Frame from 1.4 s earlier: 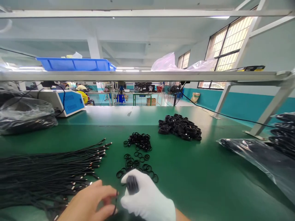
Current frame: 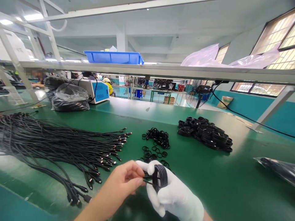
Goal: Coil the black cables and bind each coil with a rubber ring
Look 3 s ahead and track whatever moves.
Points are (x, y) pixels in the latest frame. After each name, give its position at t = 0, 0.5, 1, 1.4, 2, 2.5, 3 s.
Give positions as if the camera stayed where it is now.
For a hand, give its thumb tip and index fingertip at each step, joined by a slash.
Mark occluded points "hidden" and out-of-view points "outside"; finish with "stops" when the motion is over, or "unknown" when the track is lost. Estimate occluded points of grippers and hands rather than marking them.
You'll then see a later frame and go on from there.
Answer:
coiled black cable: (160, 178) (156, 182) (149, 168) (147, 177) (146, 178) (144, 180) (147, 175)
left hand: (145, 181)/(145, 182) (145, 174)/(150, 163) (145, 159)/(145, 162) (148, 174)/(144, 177) (139, 175)/(147, 169) (136, 174)/(146, 172) (140, 171)/(143, 170)
right hand: (159, 201)/(150, 176) (159, 198)/(139, 178) (143, 180)/(140, 167) (143, 185)/(139, 172) (143, 197)/(138, 174) (141, 205)/(136, 178) (144, 194)/(139, 174)

